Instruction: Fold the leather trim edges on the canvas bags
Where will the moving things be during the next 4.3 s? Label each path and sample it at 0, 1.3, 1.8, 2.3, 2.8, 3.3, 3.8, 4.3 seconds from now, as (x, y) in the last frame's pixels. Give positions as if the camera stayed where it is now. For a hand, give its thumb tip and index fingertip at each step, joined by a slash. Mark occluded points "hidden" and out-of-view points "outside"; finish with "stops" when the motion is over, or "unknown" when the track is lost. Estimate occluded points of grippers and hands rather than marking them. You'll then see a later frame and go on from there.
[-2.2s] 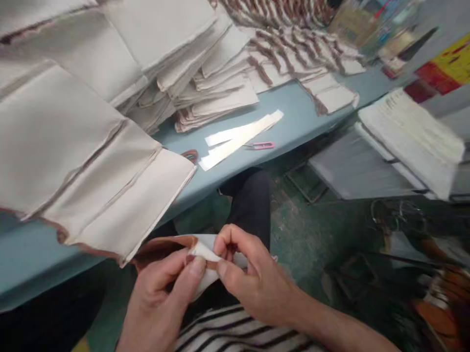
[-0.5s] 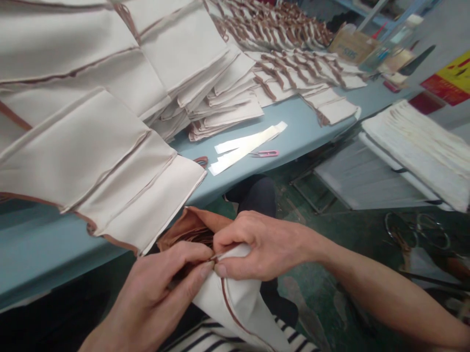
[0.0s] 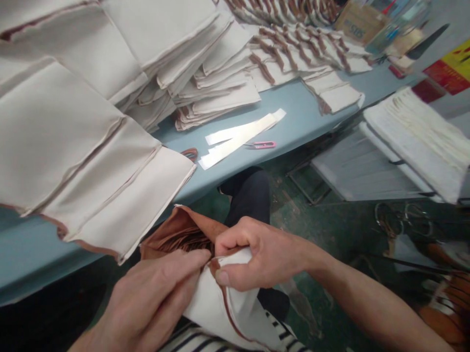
cream canvas bag with brown leather trim: (213, 282) (223, 276) (224, 271) (223, 273) (222, 282) (229, 287) (230, 279) (228, 267)
left hand: (190, 277)/(204, 256) (204, 262)/(221, 255) (213, 252)/(219, 252) (213, 250)/(224, 260) (212, 261)/(214, 282) (229, 263)/(204, 284) (226, 257)/(208, 287) (218, 248)/(205, 274)
right hand: (216, 285)/(235, 276) (208, 252)/(235, 255) (219, 247)/(249, 252) (231, 244)/(242, 255) (227, 258)/(237, 274) (232, 261)/(240, 277) (229, 253)/(237, 264) (225, 235)/(237, 246)

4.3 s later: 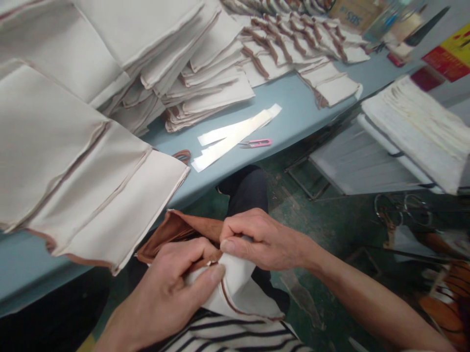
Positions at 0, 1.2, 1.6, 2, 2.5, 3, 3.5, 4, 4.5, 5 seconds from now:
cream canvas bag with brown leather trim: (224, 274) hidden (218, 230) (222, 219) stops
white strip: (237, 137) (237, 137) (232, 140) (235, 133) (239, 129) (244, 131) (252, 124) (296, 81) (277, 87) (340, 81)
right hand: (219, 243)/(232, 254) (199, 175)/(207, 170) (211, 166)/(209, 171) (211, 159)/(211, 166) (279, 84)/(272, 89) (302, 59)/(295, 65) (305, 53)/(299, 61) (347, 28)/(347, 32) outside/(337, 18) (406, 18)/(390, 33)

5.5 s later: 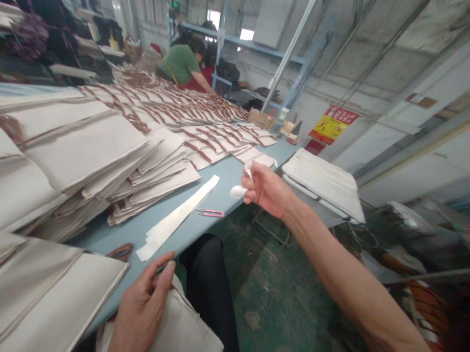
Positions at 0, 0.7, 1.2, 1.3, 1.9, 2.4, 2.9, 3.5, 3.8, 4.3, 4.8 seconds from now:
white strip: (239, 189) outside outside outside outside outside outside (171, 350) outside outside outside
left hand: (172, 261)/(172, 256) (196, 295)/(186, 252) outside/(178, 345) outside/(175, 349) (161, 342)/outside outside outside outside/(161, 332) outside/(159, 330) outside outside
right hand: (245, 158)/(247, 172) (156, 276)/(181, 298) (175, 274)/(185, 292) (183, 276)/(192, 293) (234, 279)/(242, 297) outside outside (150, 321)/(168, 338) (146, 350)/(158, 348) (157, 326)/outside (149, 346)/(163, 351)

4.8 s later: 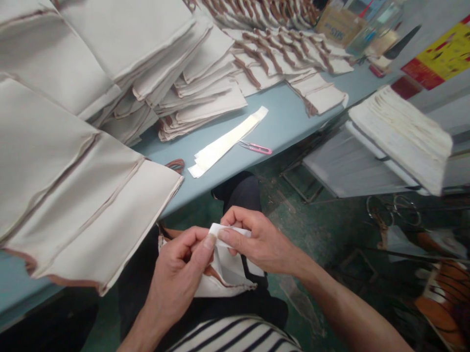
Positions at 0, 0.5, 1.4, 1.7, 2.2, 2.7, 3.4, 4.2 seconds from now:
cream canvas bag with brown leather trim: (213, 272) (213, 272) (213, 272) (198, 271) (195, 273) (190, 274) (183, 264) (182, 272)
white strip: (235, 244) (238, 250) (230, 255) (219, 277) (227, 260) (219, 272) (203, 277) (199, 255)
left hand: (217, 238)/(216, 255) (216, 249)/(222, 253) (206, 258)/(204, 262) (198, 275)/(179, 304) (189, 275)/(174, 306) (174, 314)/(178, 294) (184, 281)/(186, 299) (185, 266)/(193, 259)
right hand: (213, 232)/(221, 239) (226, 223)/(225, 268) (223, 259)/(234, 257) (212, 263)/(220, 273) (223, 253)/(233, 266) (220, 272)/(226, 275) (194, 276)/(204, 287) (188, 253)/(194, 257)

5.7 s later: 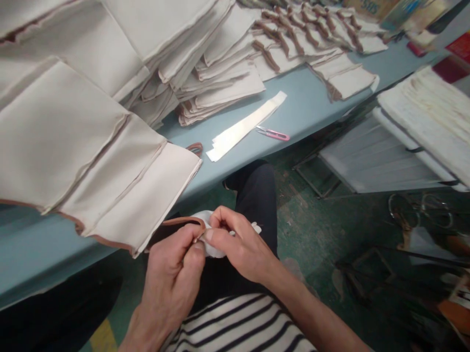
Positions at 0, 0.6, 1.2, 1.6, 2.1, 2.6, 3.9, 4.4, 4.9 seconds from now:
cream canvas bag with brown leather trim: (202, 233) (206, 255) (216, 249) (223, 252) (222, 258) (222, 260) (231, 273) (251, 277) (249, 233)
white strip: (214, 244) (229, 264) (236, 283) (225, 273) (228, 281) (242, 287) hidden hidden hidden
left hand: (197, 239)/(205, 257) (209, 244)/(210, 273) (212, 250)/(224, 263) (200, 243)/(214, 240) (207, 258)/(228, 250) (204, 265)/(221, 245) unknown
right hand: (203, 232)/(216, 238) (234, 207)/(241, 229) (218, 264)/(237, 255) (220, 245)/(228, 252) (221, 261)/(227, 261) (232, 257)/(247, 266) (206, 216)/(207, 224) (224, 222)/(229, 231) (321, 183)/(321, 202)

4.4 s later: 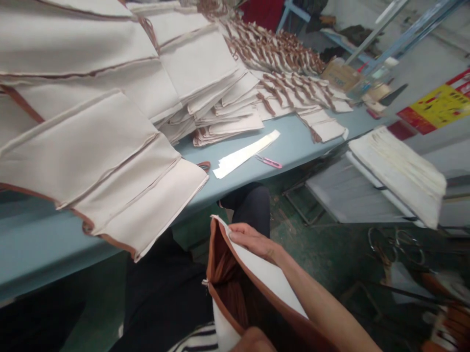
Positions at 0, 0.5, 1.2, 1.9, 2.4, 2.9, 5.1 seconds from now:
cream canvas bag with brown leather trim: (246, 288) (252, 236) (271, 232) (247, 225) (240, 221) (243, 223) (236, 223)
right hand: (226, 232)/(227, 243) (306, 199)/(307, 216) (295, 261)/(318, 266) (244, 258)/(254, 257) (235, 239)/(236, 246) (238, 242)/(242, 242) (267, 160)/(266, 160)

